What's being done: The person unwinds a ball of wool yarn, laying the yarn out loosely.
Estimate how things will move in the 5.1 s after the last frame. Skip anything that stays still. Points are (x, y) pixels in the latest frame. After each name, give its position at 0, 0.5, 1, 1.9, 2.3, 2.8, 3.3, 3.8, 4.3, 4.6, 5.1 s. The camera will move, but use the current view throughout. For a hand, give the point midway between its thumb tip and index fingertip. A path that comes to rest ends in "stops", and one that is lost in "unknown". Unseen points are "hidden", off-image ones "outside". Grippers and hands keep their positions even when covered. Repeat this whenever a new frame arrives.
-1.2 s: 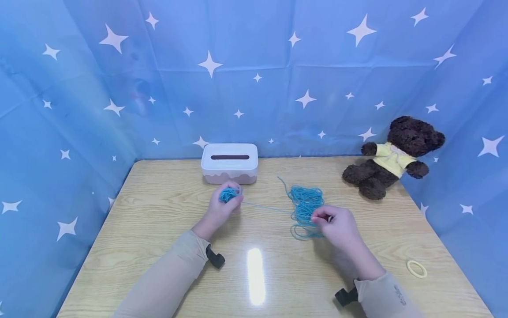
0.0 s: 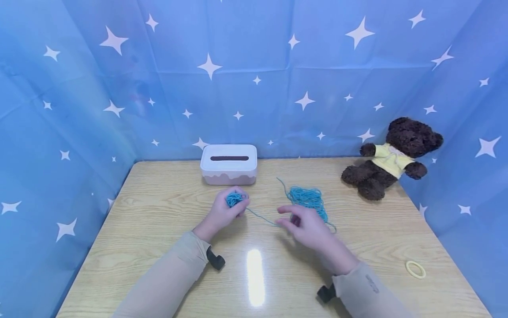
turquoise wool yarn ball: (234, 200) (237, 198) (234, 200) (225, 196) (218, 193) (229, 197) (233, 201) (235, 202) (228, 197) (227, 197) (233, 199)
left hand: (254, 201) (255, 194) (254, 201) (243, 200) (238, 194) (248, 200) (252, 202) (254, 205) (246, 201) (243, 200) (253, 201)
right hand: (284, 216) (253, 212) (273, 212) (331, 220) (343, 228) (328, 222) (260, 211) (270, 212) (312, 218) (326, 224) (333, 222)

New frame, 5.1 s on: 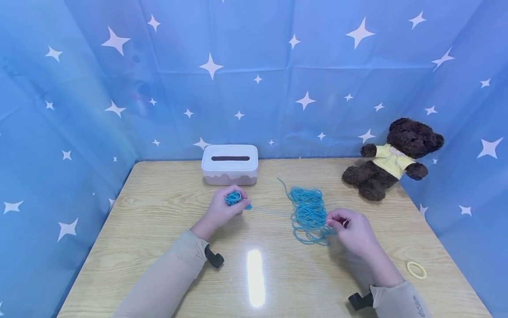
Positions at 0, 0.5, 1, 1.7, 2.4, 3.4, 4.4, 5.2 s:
turquoise wool yarn ball: (233, 199) (239, 204) (241, 205) (242, 207) (244, 209) (248, 212) (248, 202) (243, 205)
left hand: (253, 201) (259, 207) (263, 208) (261, 212) (263, 213) (261, 205) (261, 197) (262, 202)
right hand: (333, 222) (330, 231) (305, 219) (277, 210) (275, 207) (266, 212) (268, 202) (270, 202)

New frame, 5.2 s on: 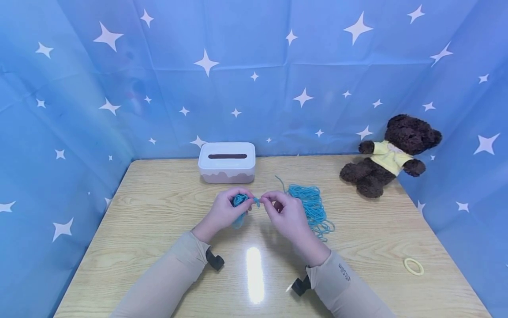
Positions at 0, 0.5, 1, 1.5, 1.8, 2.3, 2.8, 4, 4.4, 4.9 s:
turquoise wool yarn ball: (240, 204) (239, 204) (230, 197) (233, 200) (236, 203) (239, 208) (227, 200) (239, 201) stops
left hand: (259, 200) (257, 194) (241, 183) (253, 196) (253, 208) (262, 214) (240, 199) (256, 193) (257, 200) (256, 207)
right hand: (267, 200) (265, 205) (292, 193) (320, 193) (319, 196) (322, 200) (330, 211) (266, 202) (258, 205) (266, 206)

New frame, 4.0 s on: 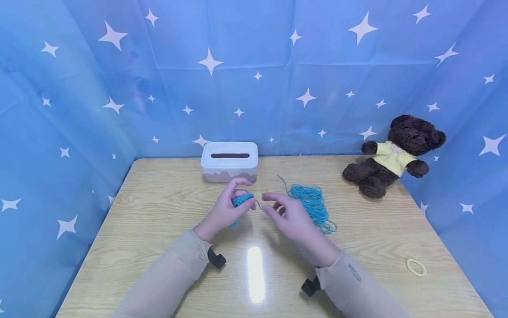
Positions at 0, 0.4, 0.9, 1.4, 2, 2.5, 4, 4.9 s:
left hand: (258, 193) (260, 199) (259, 207) (259, 204) (262, 201) (264, 202) stops

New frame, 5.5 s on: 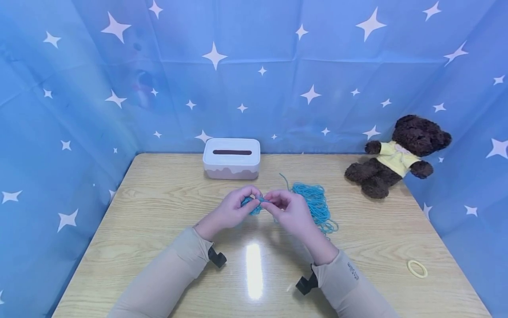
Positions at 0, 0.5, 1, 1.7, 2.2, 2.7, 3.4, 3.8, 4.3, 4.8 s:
right hand: (269, 203) (270, 199) (269, 203) (273, 200) (271, 197) (271, 202) (273, 198) (275, 199) (276, 198) (280, 197)

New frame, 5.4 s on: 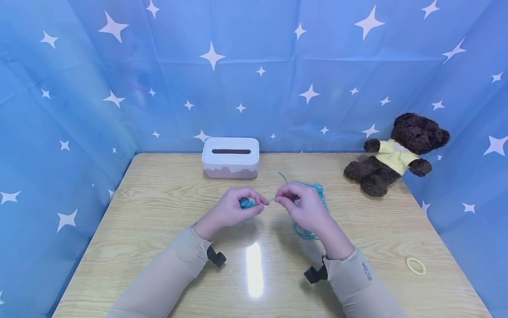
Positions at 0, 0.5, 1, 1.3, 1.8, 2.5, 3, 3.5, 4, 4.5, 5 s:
turquoise wool yarn ball: (247, 203) (242, 205) (233, 199) (226, 195) (230, 195) (243, 202) (243, 201) (244, 201) (243, 199) (238, 195) (238, 193)
left hand: (268, 207) (259, 211) (252, 204) (242, 194) (249, 196) (263, 206) (265, 203) (266, 204) (263, 202) (259, 192) (260, 190)
right hand: (282, 199) (290, 199) (323, 199) (341, 207) (333, 230) (270, 208) (272, 208) (281, 207) (293, 209) (300, 211) (294, 210)

